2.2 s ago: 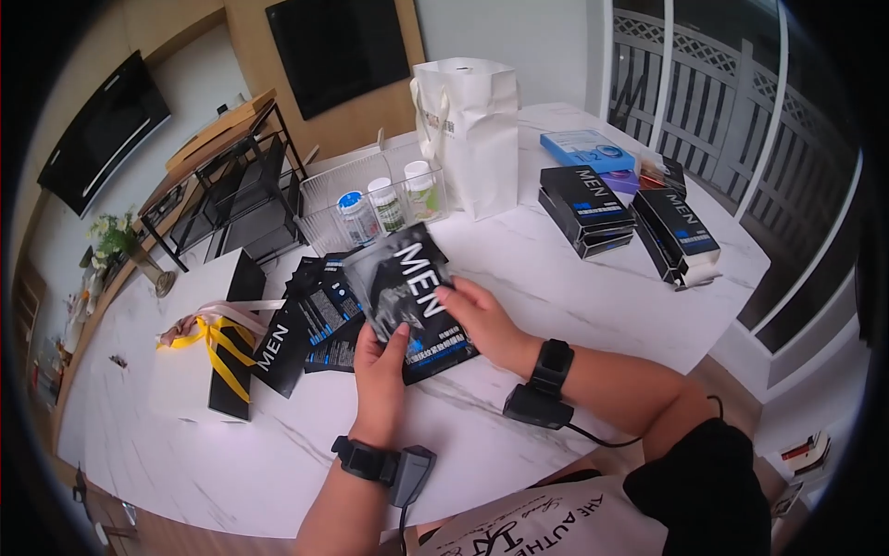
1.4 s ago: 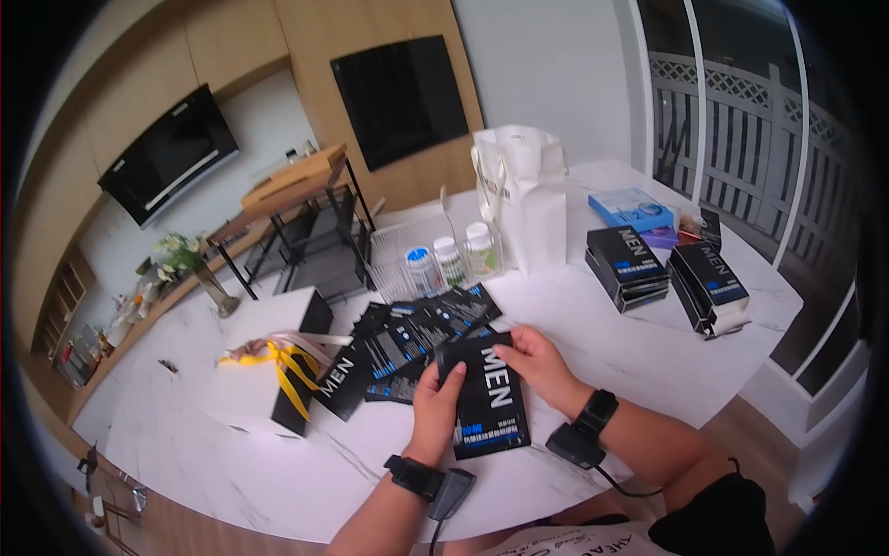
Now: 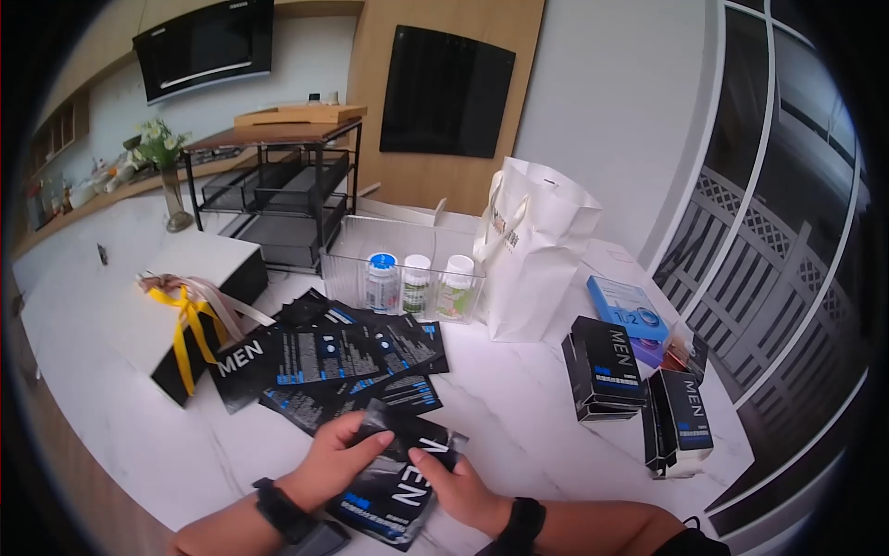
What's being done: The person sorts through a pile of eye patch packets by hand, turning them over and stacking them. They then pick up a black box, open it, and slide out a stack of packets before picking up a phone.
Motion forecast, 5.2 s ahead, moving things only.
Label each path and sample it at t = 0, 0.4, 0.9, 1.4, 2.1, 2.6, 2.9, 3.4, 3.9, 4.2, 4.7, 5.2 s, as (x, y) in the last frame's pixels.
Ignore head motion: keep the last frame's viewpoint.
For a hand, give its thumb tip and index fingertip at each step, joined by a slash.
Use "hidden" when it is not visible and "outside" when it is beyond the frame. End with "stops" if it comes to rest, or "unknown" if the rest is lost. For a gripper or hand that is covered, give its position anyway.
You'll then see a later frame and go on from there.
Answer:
black MEN eye patch packet: (394, 480) (405, 477) (404, 470) (395, 455) (416, 460) (403, 421) (396, 426) (382, 414) (396, 398) (400, 405) (421, 387) (386, 397)
left hand: (388, 437)/(397, 429) (396, 431)/(408, 423) (395, 446)/(406, 424) (390, 428)/(402, 419) (410, 443)/(416, 432) (393, 438)/(398, 421) unknown
right hand: (413, 455)/(400, 451) (419, 445)/(414, 441) (429, 429)/(421, 426) (405, 417)/(408, 408) (442, 428)/(444, 417) (416, 433)/(418, 428) (409, 440)/(413, 433) (401, 455)/(403, 428) (407, 437)/(406, 445) (405, 447)/(407, 455) (425, 429)/(420, 432) (403, 450)/(405, 461)

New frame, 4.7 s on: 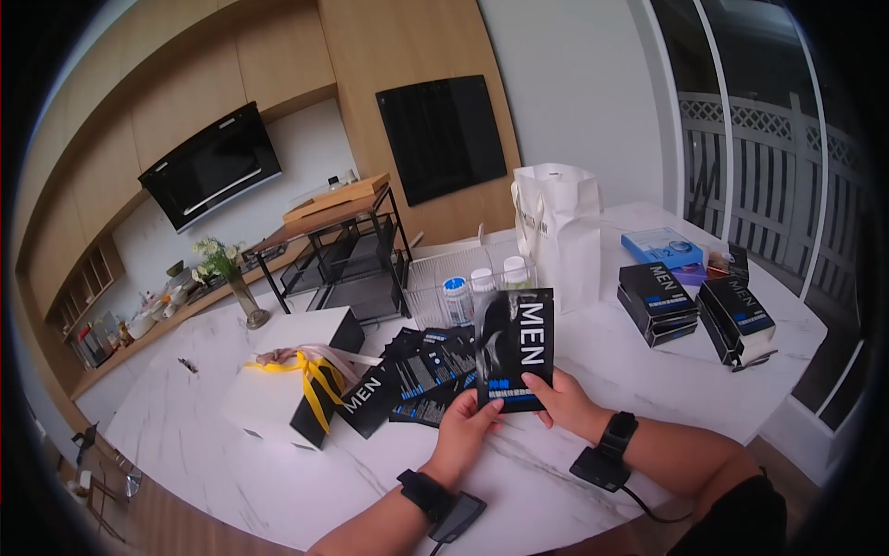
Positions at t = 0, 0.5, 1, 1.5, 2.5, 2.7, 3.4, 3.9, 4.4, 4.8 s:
black MEN eye patch packet: (514, 350) (491, 367) (496, 340) (510, 441) (507, 430) (509, 420) (504, 403) (503, 385) (505, 384) (522, 362)
right hand: (526, 378)/(524, 387) (516, 400)/(520, 411) (523, 389)/(524, 399) (533, 387)/(511, 380) (522, 392)/(520, 390) (522, 388)/(514, 381) (519, 398)/(513, 389) (520, 395)/(509, 387) (520, 395)/(511, 385) (537, 369)/(528, 366)

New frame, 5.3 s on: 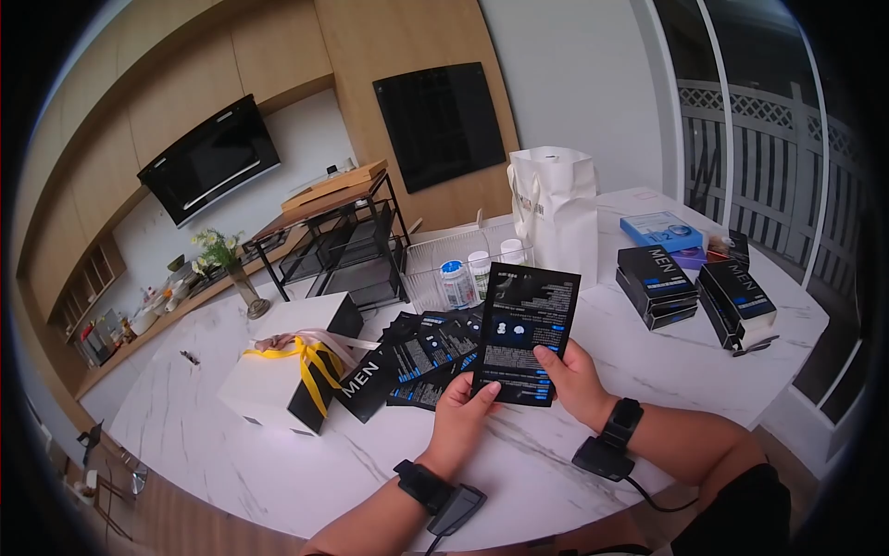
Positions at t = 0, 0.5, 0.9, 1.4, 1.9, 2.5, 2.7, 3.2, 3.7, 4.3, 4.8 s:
black MEN eye patch packet: (524, 335) (524, 339) (523, 391) (523, 452) (525, 475) stops
black MEN eye patch packet: (424, 353) (424, 353) (424, 353) (424, 353) (432, 350) (440, 349) (442, 350) (447, 368) (429, 359) (517, 388) (516, 415)
left hand: (495, 383)/(495, 378) (516, 401)/(515, 387) (488, 382)/(485, 365) (458, 382)/(444, 351) (456, 391)/(443, 361) (439, 369)/(437, 367) (429, 366)/(427, 366) (440, 377)/(436, 374) (396, 360)/(395, 353) (502, 404)/(514, 394) (503, 390)/(506, 381)
right hand: (541, 346)/(532, 345) (541, 344)/(531, 336) (528, 363)/(531, 327) (513, 418)/(514, 399) (514, 411)/(519, 400) (515, 410)/(512, 402) (515, 440)/(504, 429) (516, 442)/(505, 432) (515, 439)/(503, 430) (528, 363)/(517, 356) (531, 357)/(523, 360)

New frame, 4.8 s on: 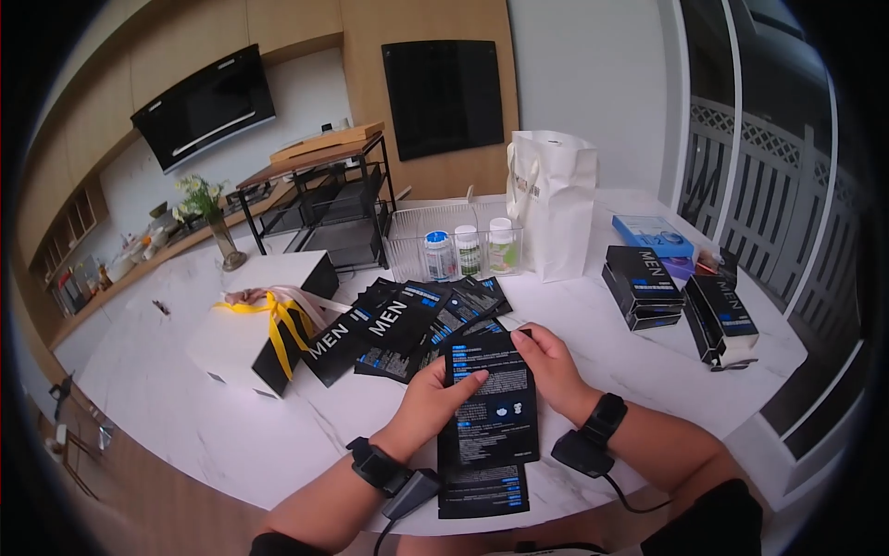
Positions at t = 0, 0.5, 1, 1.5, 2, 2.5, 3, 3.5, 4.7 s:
black MEN eye patch packet: (492, 399) (493, 408) (490, 396) (485, 383) (477, 369) (491, 349) (492, 348) (495, 309) (519, 310)
left hand: (479, 371)/(483, 362) (471, 365)/(480, 361) (476, 366)/(482, 359) (476, 369)/(478, 356) (463, 358)/(466, 347) (476, 369)/(477, 363) (475, 365)/(475, 360) (471, 364)/(469, 363) (432, 341)/(456, 343)
right hand: (512, 339)/(503, 342) (511, 342)/(505, 348) (519, 332)/(511, 337) (506, 350)/(498, 339) (497, 364)/(486, 348) (510, 347)/(500, 330) (512, 341)/(505, 326) (506, 350)/(497, 342) (512, 342)/(505, 331)

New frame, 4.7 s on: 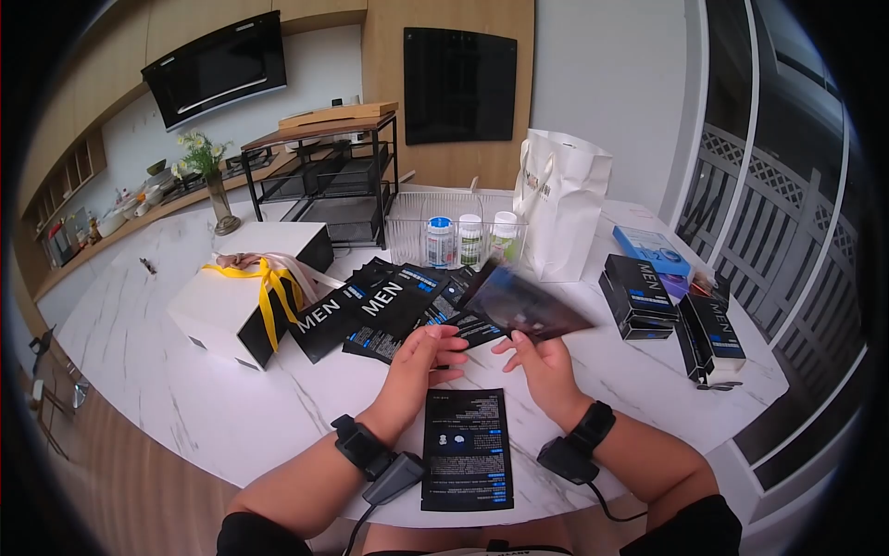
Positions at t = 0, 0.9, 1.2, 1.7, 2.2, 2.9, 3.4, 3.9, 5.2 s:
black MEN eye patch packet: (525, 303) (483, 390) (477, 396) (486, 375) (479, 354) (473, 347) (492, 329) (501, 319) (469, 365)
left hand: (432, 325)/(454, 331) (466, 351)/(472, 346) (464, 347)/(470, 346) (472, 356)/(481, 349) (467, 350)/(471, 343) (460, 342)/(463, 332) (469, 353)/(469, 345) (480, 359)/(478, 349) (431, 322)/(424, 290)
right hand: (513, 336)/(505, 324) (507, 340)/(494, 335) (504, 356)/(494, 349) (516, 333)/(501, 329) (500, 349)/(492, 335) (496, 359)/(484, 342) (505, 343)/(496, 332) (518, 332)/(508, 326) (491, 379)/(473, 367)

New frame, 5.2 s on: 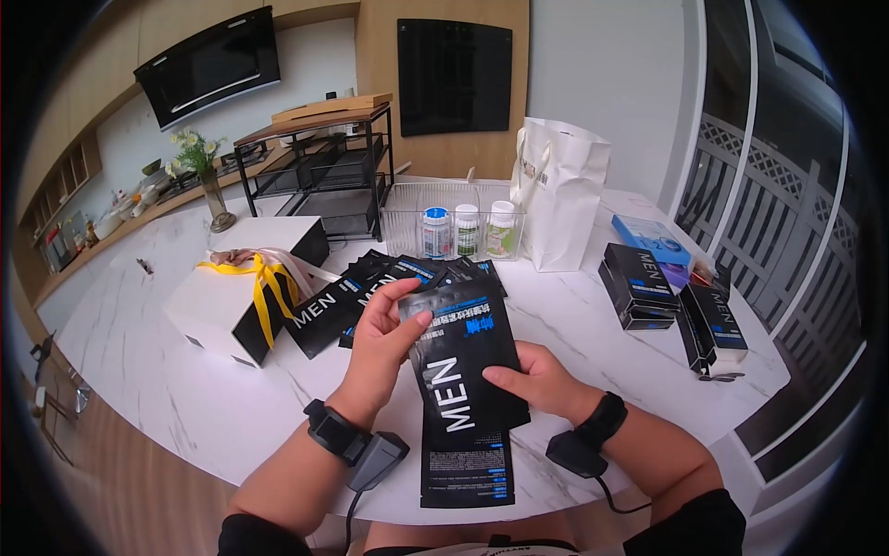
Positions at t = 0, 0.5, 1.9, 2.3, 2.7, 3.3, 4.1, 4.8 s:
black MEN eye patch packet: (467, 464) (467, 464) (466, 495) (542, 449) (547, 461) stops
black MEN eye patch packet: (467, 359) (473, 431) (479, 425) (497, 432) (540, 463) stops
black MEN eye patch packet: (381, 282) (381, 282) (381, 282) (381, 282) (433, 291) (441, 285) (638, 387) (606, 375)
left hand: (427, 315)/(419, 282) (463, 391)/(466, 370) (460, 369)/(462, 346) (414, 331)/(409, 299) (413, 336)/(402, 304) (410, 305)/(396, 293) (478, 360)/(490, 349) (474, 350)/(478, 344)
right hand: (489, 373)/(471, 360) (482, 372)/(480, 346) (483, 382)/(478, 374) (484, 389)/(470, 368) (482, 387)/(471, 375) (479, 401)/(469, 392) (515, 335)/(489, 341) (507, 334)/(505, 336)

